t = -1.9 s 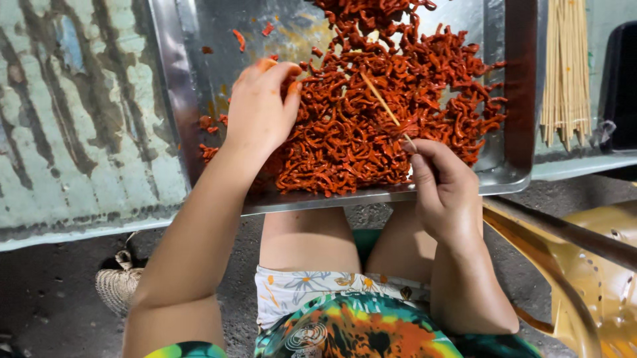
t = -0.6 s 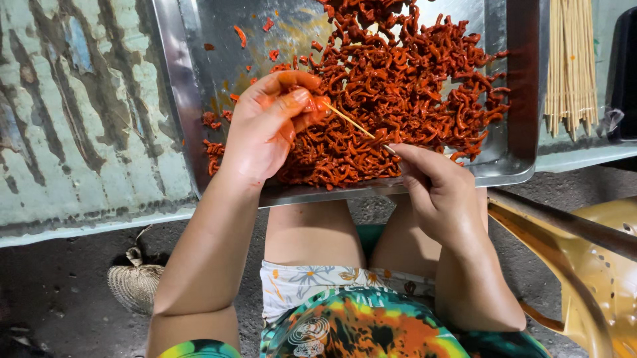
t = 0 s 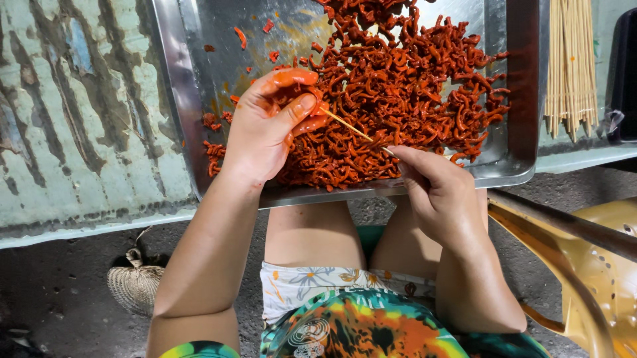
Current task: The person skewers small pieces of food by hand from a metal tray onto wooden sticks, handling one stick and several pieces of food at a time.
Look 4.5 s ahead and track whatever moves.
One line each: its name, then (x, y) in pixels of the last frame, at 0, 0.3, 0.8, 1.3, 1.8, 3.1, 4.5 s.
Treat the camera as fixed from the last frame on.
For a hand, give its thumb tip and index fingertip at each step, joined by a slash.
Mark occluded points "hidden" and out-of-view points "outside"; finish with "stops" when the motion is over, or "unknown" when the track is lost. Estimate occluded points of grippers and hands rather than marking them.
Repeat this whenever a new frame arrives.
wooden skewer: (356, 130) (356, 130) (360, 128) (359, 128) (355, 123) (367, 113) (414, 95)
red marinated food strip: (311, 100) (312, 101) (323, 104) (326, 107) (359, 130) (372, 122) hidden
left hand: (307, 101)/(306, 80) (312, 105)/(310, 84) (305, 102)/(306, 94) (314, 108)/(311, 94) (347, 124)/(347, 109) (322, 136)/(324, 121) (342, 97)/(337, 64)
right hand: (403, 169)/(397, 150) (406, 170)/(396, 148) (405, 166)/(399, 145) (407, 167)/(398, 146) (400, 167)/(392, 145) (396, 151)/(394, 140) (437, 138)/(436, 128)

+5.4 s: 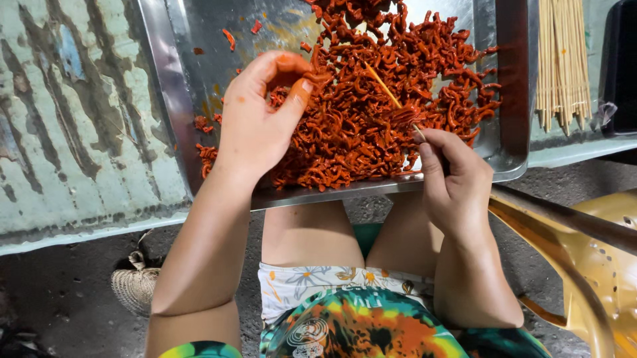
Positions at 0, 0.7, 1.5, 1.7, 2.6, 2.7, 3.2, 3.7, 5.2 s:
wooden skewer: (395, 101) (363, 122) (365, 122) (366, 123) (365, 129) (365, 129) (369, 123) (368, 123) (380, 120)
long red marinated food strip: (317, 76) (315, 94) (317, 85) (321, 85) (331, 102) (330, 102) (329, 93) (330, 101) (327, 87)
left hand: (306, 90)/(303, 72) (296, 87)/(309, 77) (308, 88)/(305, 59) (312, 89)/(311, 60) (326, 111)/(327, 87) (325, 113)/(326, 88) (315, 98)/(313, 77) (321, 97)/(321, 86) (265, 78)/(264, 61)
right hand: (423, 144)/(423, 134) (407, 163)/(403, 145) (409, 163)/(405, 144) (409, 162)/(405, 145) (411, 167)/(403, 146) (411, 167)/(403, 146) (413, 162)/(407, 144) (412, 163)/(407, 144) (414, 160)/(411, 141)

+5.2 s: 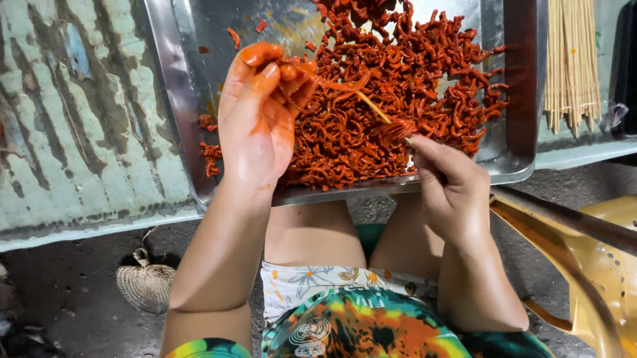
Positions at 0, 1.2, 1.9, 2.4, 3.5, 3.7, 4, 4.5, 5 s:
wooden skewer: (384, 117) (375, 122) (370, 127) (375, 117) (371, 123) (371, 121) (370, 124) (371, 121) (368, 118)
long red marinated food strip: (330, 84) (335, 92) (342, 102) (348, 112) (344, 105) (345, 105) (349, 111) (375, 125) (374, 119)
left hand: (268, 75)/(268, 57) (318, 92)/(315, 72) (333, 107)/(334, 95) (322, 121)/(332, 101) (322, 93)/(318, 82) (323, 96)/(323, 84) (331, 103)/(334, 91) (367, 121)/(367, 109) (383, 136)/(378, 100)
right hand: (419, 157)/(415, 138) (412, 162)/(409, 141) (412, 167)/(407, 146) (415, 160)/(411, 140) (410, 160)/(406, 142) (410, 160)/(407, 141) (412, 164)/(407, 142) (409, 160)/(406, 141) (404, 157)/(402, 138)

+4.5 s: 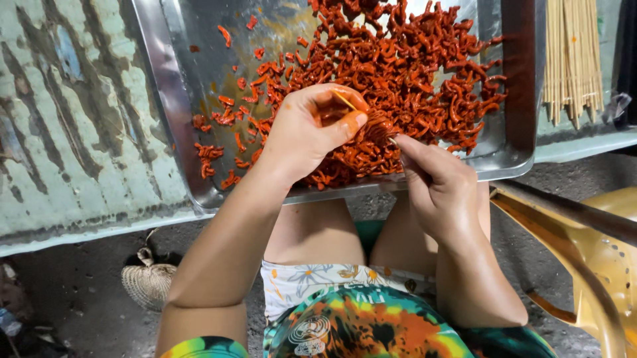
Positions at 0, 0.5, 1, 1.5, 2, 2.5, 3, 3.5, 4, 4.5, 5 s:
wooden skewer: (364, 117) (362, 115) (349, 80) (374, 74) (362, 105) (358, 109) (348, 121) (346, 121) (347, 120) (351, 122) (368, 103)
long red marinated food strip: (368, 122) (367, 116) (343, 76) (373, 77) (361, 106) (358, 110) hidden hidden hidden hidden hidden
red marinated food strip: hidden hidden hidden hidden (288, 96) (296, 85) (294, 100) (296, 92) (305, 98) (323, 107) (359, 104)
left hand: (360, 118)/(360, 106) (376, 134)/(371, 96) (346, 119)/(332, 66) (324, 141)/(320, 130) (297, 110)/(296, 92) (281, 97)/(284, 83) (283, 98)/(276, 75) (291, 99)/(281, 79) (288, 101)/(287, 90) (313, 107)/(312, 94) (351, 129)/(339, 121)
right hand: (404, 157)/(400, 137) (399, 154)/(396, 135) (389, 127)/(384, 106) (406, 132)/(400, 113) (407, 142)/(406, 126) (404, 146)/(401, 129) (396, 152)/(391, 135) (394, 154)/(387, 136) (395, 151)/(389, 133) (397, 151)/(390, 133) (412, 139)/(409, 121)

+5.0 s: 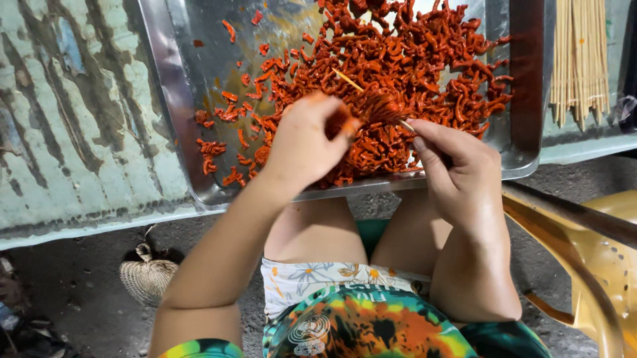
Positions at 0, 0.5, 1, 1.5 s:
wooden skewer: (375, 101) (381, 97) (369, 113) (366, 116)
red marinated food strip: hidden (314, 101) (315, 87) (312, 84)
left hand: (357, 127)/(345, 118) (320, 108)/(319, 100) (300, 90)/(303, 71) (305, 93)/(300, 66)
right hand: (419, 138)/(416, 121) (425, 136)/(423, 118) (419, 150)/(413, 131) (414, 150)/(409, 132)

